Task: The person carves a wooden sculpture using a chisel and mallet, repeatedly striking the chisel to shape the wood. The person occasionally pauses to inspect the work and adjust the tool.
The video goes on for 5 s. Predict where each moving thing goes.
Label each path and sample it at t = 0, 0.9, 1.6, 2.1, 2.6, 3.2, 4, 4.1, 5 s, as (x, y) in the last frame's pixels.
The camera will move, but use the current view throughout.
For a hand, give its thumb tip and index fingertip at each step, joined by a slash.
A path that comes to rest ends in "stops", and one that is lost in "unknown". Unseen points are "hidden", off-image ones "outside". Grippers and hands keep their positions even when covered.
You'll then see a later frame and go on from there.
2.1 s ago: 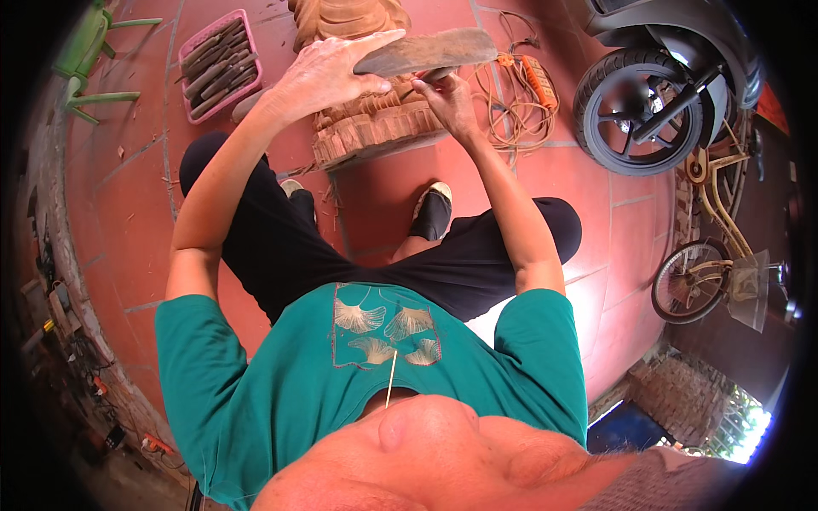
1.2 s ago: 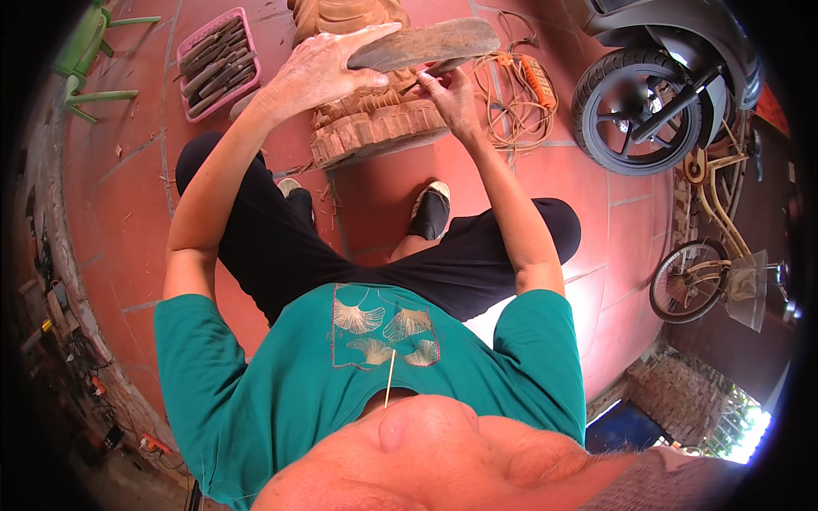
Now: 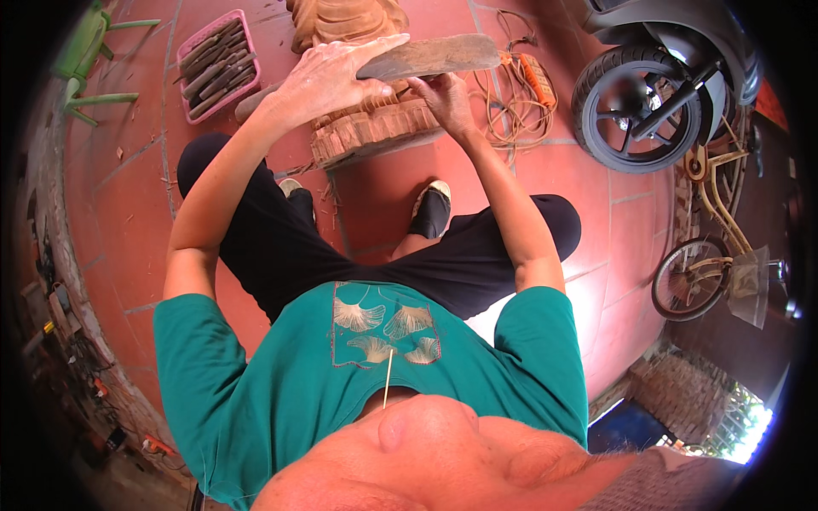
flat wooden mallet: (391, 61) (389, 65) (383, 53) (383, 48) (336, 37) (333, 32) (351, 37) stops
dark-handled carving chisel: (429, 79) (424, 84) (420, 72) (407, 72) (421, 64) (425, 58) (403, 64) (401, 65) (390, 65)
left hand: (389, 89)/(405, 35) (385, 91)/(406, 34) (376, 83)/(392, 25) (377, 77)/(388, 21) (356, 40)/(346, 10) (350, 35)/(341, 12) (358, 57)/(348, 20) (360, 60)/(349, 23) (350, 67)/(340, 23)
right hand: (412, 80)/(417, 72) (406, 83)/(412, 78) (407, 77)/(416, 66) (397, 81)/(401, 70) (401, 70)/(406, 60) (414, 61)/(412, 49) (396, 75)/(389, 59) (394, 75)/(388, 60) (386, 77)/(384, 66)

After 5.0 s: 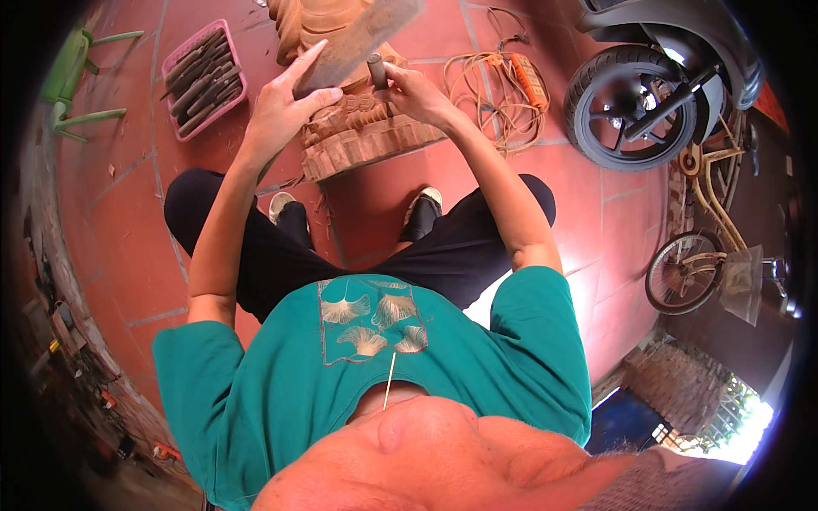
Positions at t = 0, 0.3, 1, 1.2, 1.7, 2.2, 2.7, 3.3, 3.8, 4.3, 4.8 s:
flat wooden mallet: (335, 63) (341, 67) (344, 60) (352, 68) (359, 68) (359, 64) (357, 59) (358, 68) (341, 52) (317, 49) (331, 59)
dark-handled carving chisel: (380, 79) (380, 79) (388, 77) (390, 76) (399, 75) (399, 75) (407, 69) (395, 76) (415, 64) (384, 48) (373, 58)
left hand: (338, 92)/(325, 42) (337, 97)/(327, 50) (352, 91)/(336, 37) (349, 96)/(337, 44) (356, 97)/(344, 46) (361, 93)/(346, 40) (360, 89)/(346, 37) (358, 99)/(346, 44) (345, 82)/(331, 34) (327, 74)/(312, 32) (332, 89)/(318, 39)
right hand: (376, 92)/(373, 80) (375, 91)/(372, 80) (378, 88)/(380, 77) (380, 85)/(381, 76) (390, 80)/(390, 74) (388, 80)/(387, 73) (397, 71)/(394, 67) (384, 82)/(384, 75) (400, 70)/(400, 65) (371, 56)/(372, 49) (362, 65)/(366, 60)

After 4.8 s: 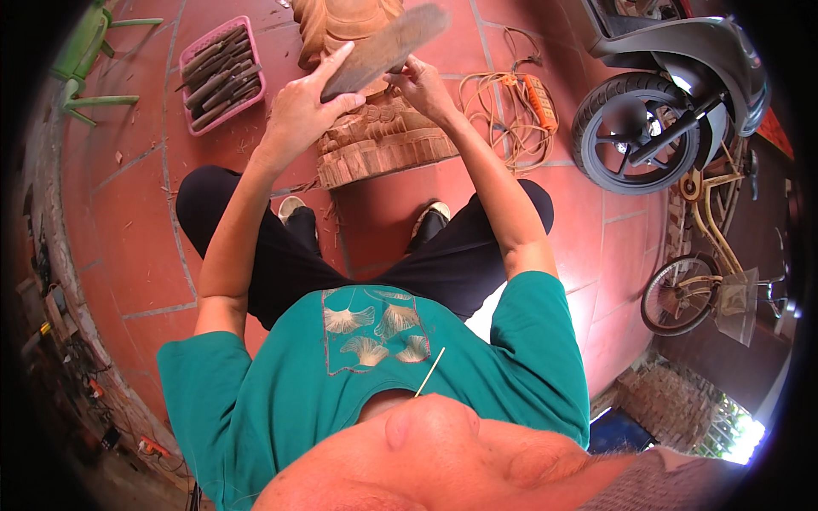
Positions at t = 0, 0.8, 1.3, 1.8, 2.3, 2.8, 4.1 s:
flat wooden mallet: (359, 68) (354, 61) (357, 65) (347, 65) (355, 72) (349, 71) (343, 74)
dark-handled carving chisel: (395, 70) (397, 69) (391, 70) (388, 71) (386, 76) (379, 77) (372, 79)
left hand: (358, 98)/(347, 46) (359, 91)/(342, 37) (364, 97)/(348, 38) (354, 93)/(334, 41) (354, 104)/(330, 74) (347, 101)/(323, 74) (345, 109)/(319, 79)
right hand: (384, 77)/(388, 71) (384, 76)/(387, 70) (381, 76)/(382, 69) (378, 80)/(380, 73) (375, 82)/(380, 75) (373, 82)/(375, 77) (364, 89)/(371, 80)

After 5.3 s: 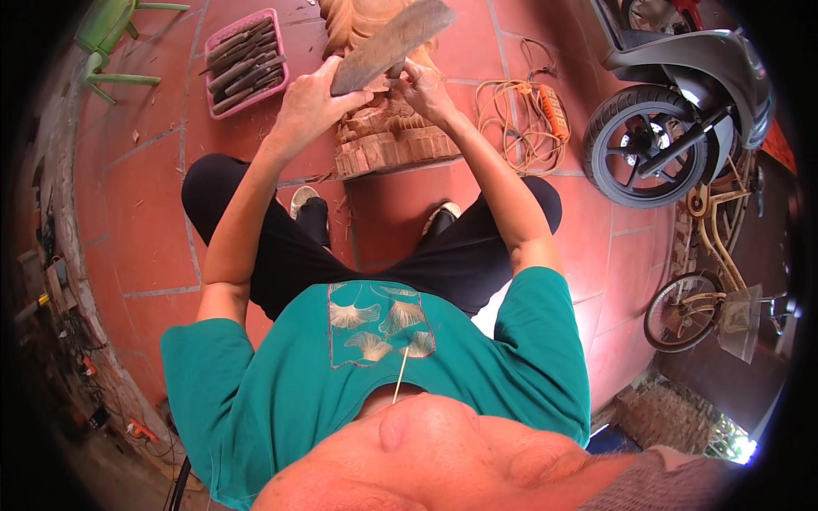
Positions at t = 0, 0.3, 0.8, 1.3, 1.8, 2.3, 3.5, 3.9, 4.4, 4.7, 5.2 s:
flat wooden mallet: (366, 63) (368, 60) (372, 68) (369, 62) (374, 67) (374, 65) (373, 62) (375, 57) (392, 64) (396, 59) (414, 33)
dark-handled carving chisel: (394, 73) (395, 71) (397, 76) (397, 71) (400, 74) (401, 72) (405, 68) (404, 67) (432, 76) (439, 67) (449, 60)
left hand: (371, 96)/(344, 72) (373, 94)/(348, 69) (376, 100)/(346, 78) (377, 94)/(348, 74) (379, 98)/(348, 77) (377, 98)/(349, 72) (379, 94)/(350, 73) (386, 92)/(356, 66) (397, 96)/(370, 74) (401, 93)/(374, 69) (418, 76)/(398, 53)
right hand: (387, 80)/(391, 75) (386, 81)/(391, 75) (388, 82)/(395, 75) (389, 79)/(393, 73) (394, 78)/(399, 72) (393, 77)/(395, 68) (395, 74)/(400, 68) (395, 75)/(398, 67) (420, 76)/(418, 72) (419, 68)/(414, 56) (433, 61)/(432, 45)

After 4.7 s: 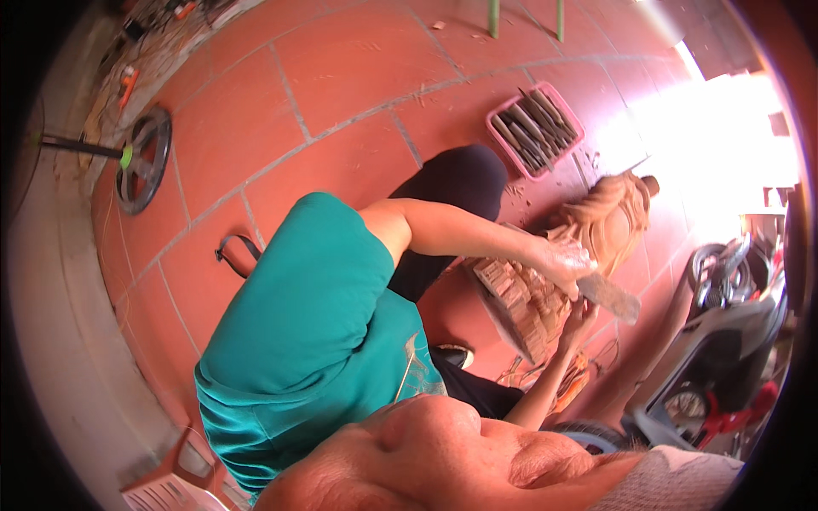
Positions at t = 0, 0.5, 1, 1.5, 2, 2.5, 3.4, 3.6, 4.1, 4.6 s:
flat wooden mallet: (594, 287) (618, 296) (681, 272) (664, 265) (623, 247) (613, 260) (596, 277) (589, 280) (596, 286) (588, 285)
dark-handled carving chisel: (587, 308) (593, 312) (605, 303) (596, 309) (583, 295) (583, 297) (581, 288) (581, 292) (584, 294) (576, 292)
left hand: (571, 302)/(580, 271) (589, 312)/(598, 286) (661, 306)/(658, 274) (642, 292)/(653, 252) (628, 279)/(626, 256) (610, 287)/(609, 267) (579, 295)/(586, 265) (571, 298)/(578, 265) (577, 300)/(587, 273) (564, 296)/(574, 265)
right hand: (582, 293)/(588, 284) (590, 302)/(600, 293) (597, 293)/(608, 286) (588, 295)/(591, 296) (574, 288)/(581, 287) stops

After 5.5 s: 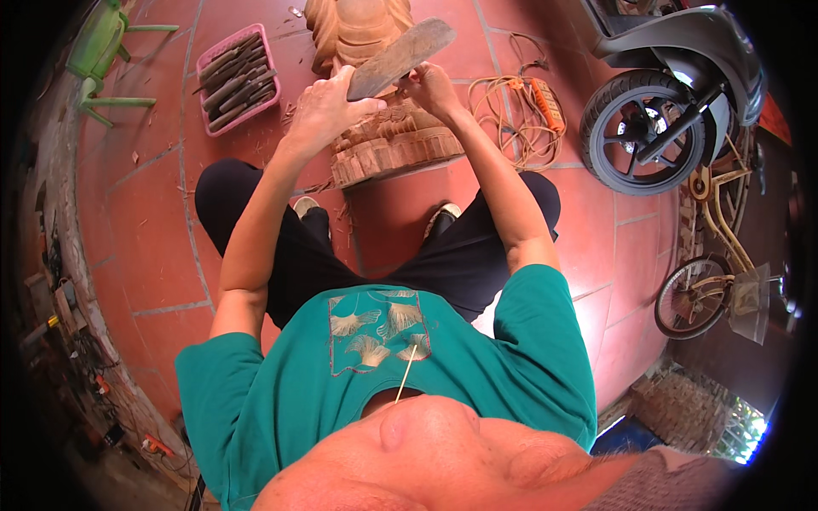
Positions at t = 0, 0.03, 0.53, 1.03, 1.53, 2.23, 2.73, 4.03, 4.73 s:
flat wooden mallet: (378, 72) (380, 72) (370, 60) (372, 60) (375, 62) (376, 60) (383, 40) (379, 43) (383, 58)
dark-handled carving chisel: (404, 79) (404, 79) (417, 58) (423, 57) (427, 57) (422, 60) (409, 59) (427, 55) (417, 66)
left hand: (384, 105)/(352, 81) (385, 103)/(353, 80) (380, 91)/(345, 70) (381, 89)/(348, 69) (383, 94)/(353, 69) (385, 91)/(354, 68) (388, 72)/(359, 46) (387, 72)/(357, 49) (385, 87)/(357, 56)
right hand: (396, 82)/(399, 74) (396, 81)/(399, 74) (401, 68)/(411, 61) (400, 63)/(420, 59) (406, 63)/(419, 62) (402, 64)/(417, 61) (393, 69)/(409, 65) (407, 60)/(416, 59) (399, 71)/(412, 67)

